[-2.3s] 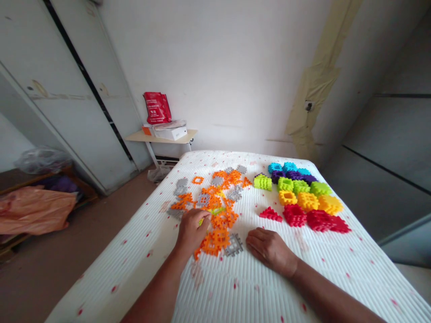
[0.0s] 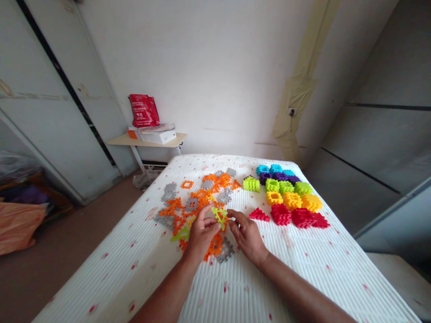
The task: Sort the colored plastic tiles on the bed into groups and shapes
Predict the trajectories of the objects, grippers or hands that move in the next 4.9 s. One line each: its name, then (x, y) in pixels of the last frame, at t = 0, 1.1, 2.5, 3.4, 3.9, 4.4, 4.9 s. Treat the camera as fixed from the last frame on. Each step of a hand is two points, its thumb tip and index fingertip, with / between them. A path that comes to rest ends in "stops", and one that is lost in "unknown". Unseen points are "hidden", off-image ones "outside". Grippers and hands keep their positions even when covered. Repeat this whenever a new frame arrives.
lime green triangle tile: (220, 216) (228, 211) (249, 178) stops
lime green triangle tile: (182, 233) (182, 233) (182, 233) (186, 224) (188, 220) (215, 221) (214, 227)
left hand: (221, 222)/(213, 204) (216, 218)/(213, 216) (171, 208)/(171, 206) (175, 236)/(181, 229) (184, 228)/(182, 225) (210, 228)/(203, 207) (214, 235)/(207, 212)
right hand: (232, 222)/(226, 213) (236, 211)/(230, 203) (252, 178)/(250, 173) (230, 256)/(227, 258) (229, 250)/(224, 247) (231, 234)/(221, 221) (230, 238)/(222, 218)

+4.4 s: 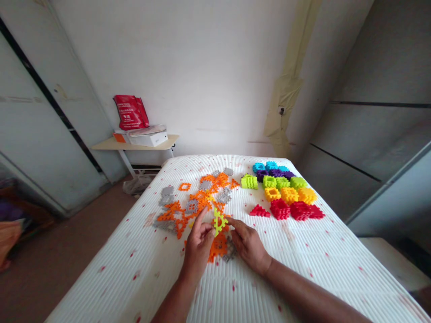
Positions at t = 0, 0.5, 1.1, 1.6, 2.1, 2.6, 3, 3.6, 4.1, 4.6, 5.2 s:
lime green triangle tile: (219, 222) (218, 227) (217, 226) (222, 230) (246, 181) (248, 177) stops
gray square tile: (230, 250) (230, 250) (230, 250) (230, 250) (230, 250) (230, 250) (230, 250) (230, 250) (230, 250) (226, 214) (223, 205)
left hand: (214, 228)/(204, 209) (219, 235)/(209, 213) (213, 234)/(207, 232) (219, 236)/(213, 236) (211, 234)/(208, 231) (211, 233)/(209, 233) (211, 232)/(209, 233) (187, 224)/(185, 224) (186, 276)/(182, 286) (204, 265)/(217, 255) (207, 241)/(214, 242)
right hand: (235, 233)/(224, 220) (235, 236)/(225, 217) (236, 232)/(227, 222) (227, 238)/(222, 229) (253, 185)/(247, 180) (255, 176)/(249, 174) (247, 172)/(248, 167) (239, 223)/(235, 226) (230, 288)/(236, 295) (229, 229)/(227, 230) (227, 236)/(230, 242)

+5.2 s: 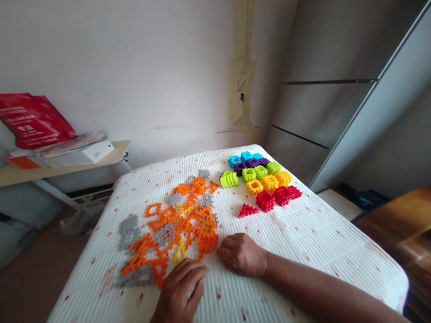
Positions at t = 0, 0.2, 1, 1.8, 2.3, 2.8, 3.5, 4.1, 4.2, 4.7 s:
orange square frame tile: hidden hidden hidden hidden hidden hidden hidden hidden (179, 191) (181, 182)
pile of orange and gray tiles: (176, 229) (179, 228) (178, 230) (176, 233) (190, 230) stops
left hand: (199, 278)/(208, 276) (172, 266)/(179, 259) (126, 255)/(129, 242) (133, 242)/(138, 235) (176, 192)/(173, 188) unknown

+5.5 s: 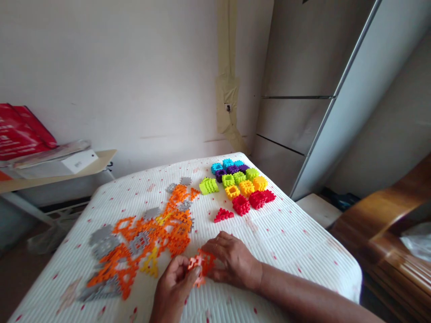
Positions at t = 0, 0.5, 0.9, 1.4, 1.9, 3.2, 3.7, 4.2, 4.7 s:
orange square frame tile: (206, 261) (205, 262) (261, 226) (280, 211) stops
orange square frame tile: (197, 267) (196, 266) (199, 270) (202, 267) (207, 266) (201, 257) (226, 242) (268, 218) (266, 217)
left hand: (199, 263)/(191, 271) (200, 266)/(191, 272) (198, 264)/(194, 266) (198, 265)/(195, 260) (203, 264)/(201, 256) (200, 256)/(198, 260) (202, 254)/(204, 259) (191, 257)/(188, 259) (184, 258)/(182, 261)
right hand: (206, 275)/(201, 253) (205, 279)/(200, 252) (263, 233)/(256, 220) (283, 216)/(275, 208) (283, 213)/(274, 211) (205, 270)/(202, 245) (231, 251)/(223, 233) (271, 222)/(263, 214) (267, 224)/(266, 219)

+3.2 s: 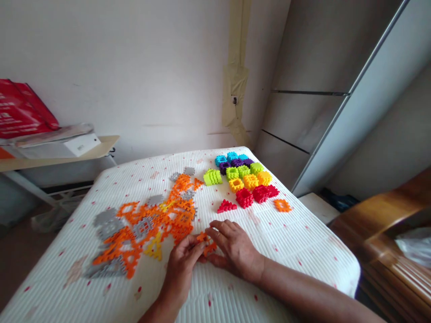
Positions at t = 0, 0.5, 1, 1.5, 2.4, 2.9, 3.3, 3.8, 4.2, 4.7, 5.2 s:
orange square frame tile: (206, 244) (231, 232) (271, 212) (270, 211) (282, 203) stops
orange square frame tile: hidden hidden hidden hidden hidden hidden (180, 224) (182, 222) (177, 223) (172, 235) (210, 239)
left hand: (204, 244)/(202, 248) (207, 242)/(207, 247) (195, 244)/(191, 245) (189, 244)/(185, 247) (191, 245)/(186, 249) (174, 240)/(174, 244) (176, 232)/(175, 222) (183, 228)/(180, 215) (179, 226)/(174, 212) (177, 235)/(166, 218) (207, 250)/(206, 223)
right hand: (208, 257)/(206, 233) (234, 241)/(228, 223) (274, 216)/(267, 208) (270, 218)/(269, 213) (280, 205)/(284, 199) (277, 206)/(284, 202) (278, 207)/(284, 201) (264, 220)/(261, 214) (230, 243)/(224, 242) (226, 237)/(221, 236) (219, 236)/(216, 231)

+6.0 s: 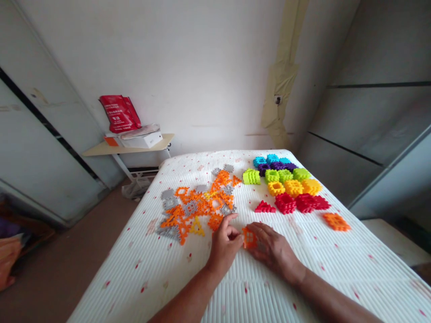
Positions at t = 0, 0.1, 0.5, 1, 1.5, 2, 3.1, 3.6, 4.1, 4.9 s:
orange square frame tile: (250, 238) (250, 236) (253, 235) (339, 217) (339, 218) (339, 218) (337, 219) (341, 219) stops
orange window-pattern square tile: (215, 222) (215, 222) (215, 222) (215, 222) (215, 222) (215, 222) (216, 221) (216, 217) (233, 220) (262, 220)
left hand: (241, 237)/(237, 217) (241, 236)/(237, 217) (241, 234)/(240, 220) (218, 218)/(219, 214) (217, 217)/(216, 214) (216, 218)/(216, 214) (217, 221)/(214, 213) (221, 220)/(217, 208) (229, 221)/(233, 218) (233, 227)/(234, 225)
right hand: (253, 245)/(247, 229) (253, 244)/(248, 228) (258, 246)/(252, 226) (334, 221)/(332, 209) (342, 224)/(333, 213) (344, 225)/(332, 213) (328, 220)/(338, 209) (336, 217)/(343, 205) (283, 233)/(284, 213) (271, 233)/(268, 210)

